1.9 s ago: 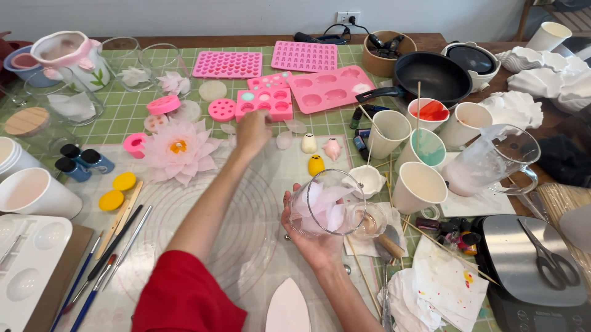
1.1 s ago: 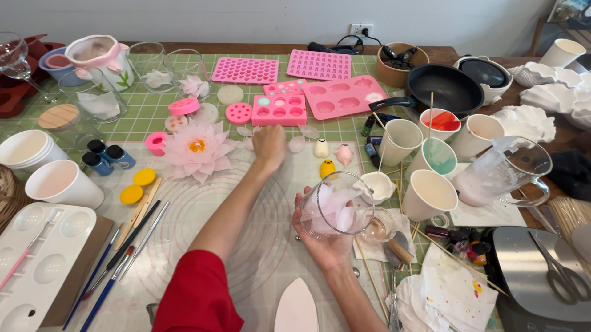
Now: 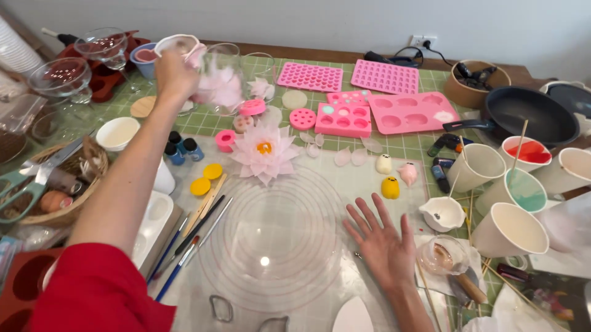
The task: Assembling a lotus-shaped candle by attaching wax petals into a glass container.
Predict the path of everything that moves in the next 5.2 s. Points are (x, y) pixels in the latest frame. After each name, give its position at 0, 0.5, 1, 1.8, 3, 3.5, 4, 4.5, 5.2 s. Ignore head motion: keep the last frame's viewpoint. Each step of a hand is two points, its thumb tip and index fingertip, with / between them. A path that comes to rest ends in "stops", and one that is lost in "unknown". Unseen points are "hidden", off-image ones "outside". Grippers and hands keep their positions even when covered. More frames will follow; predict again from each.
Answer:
clear glass with large pink wax petals: (218, 78) (205, 108) (221, 108) stops
clear glass with small pink wax petals: (260, 77) (260, 77) (260, 77) (295, 66) (383, 219) (367, 208) (380, 206) (375, 210) (386, 205)
left hand: (192, 69)/(192, 66) (182, 98)/(176, 96) unknown
right hand: (407, 213)/(373, 194) (391, 203)/(369, 190) (387, 200)/(359, 195) (394, 198)/(360, 188) (418, 207)/(385, 187) (407, 209)/(373, 191) (416, 207)/(375, 190) (413, 207)/(373, 191) (411, 205)/(372, 189)

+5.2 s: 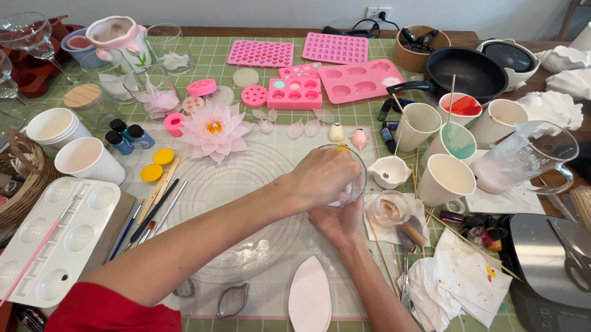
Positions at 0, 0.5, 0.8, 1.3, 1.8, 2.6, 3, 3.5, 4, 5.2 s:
clear glass with small pink wax petals: (336, 177) (324, 178) (325, 177) (330, 179) (341, 176) (345, 175) (337, 172) (332, 175) (339, 170) (185, 30)
bunch of small pale pink wax petals: (265, 119) (265, 119) (265, 119) (265, 119) (267, 128) (306, 118) (337, 110) hidden hidden hidden
left hand: (339, 187)/(350, 181) (333, 195)/(336, 194) (330, 197)/(336, 195) (333, 184)/(335, 179) (274, 116)/(274, 113) (268, 107)/(269, 107) (322, 112)/(328, 103) (328, 160)/(343, 159) (339, 195)/(352, 142) (204, 33)/outside
right hand: (358, 174)/(322, 162) (361, 174)/(323, 165) (361, 175)/(324, 164) (358, 176)/(322, 166) (368, 174)/(328, 165) (370, 175)/(326, 166) (365, 174)/(326, 164) (361, 171)/(318, 163) (356, 171)/(316, 164) (335, 176)/(318, 170)

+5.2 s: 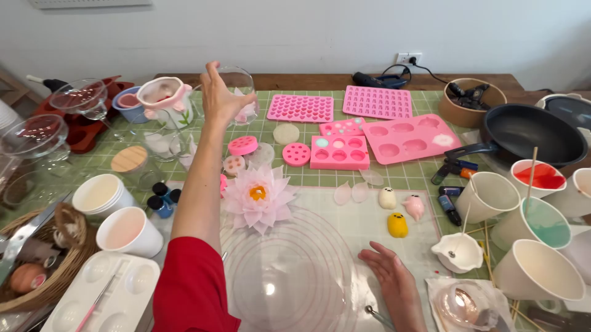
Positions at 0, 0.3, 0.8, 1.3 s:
clear glass with small pink wax petals: (236, 96) (250, 103) (253, 107) (248, 107)
left hand: (254, 97)/(216, 62) (268, 101)/(233, 72) (267, 100)/(239, 83) (266, 103)/(237, 83)
right hand: (396, 257)/(373, 245) (395, 250)/(369, 243) (392, 241)/(368, 235) (394, 239)/(369, 235)

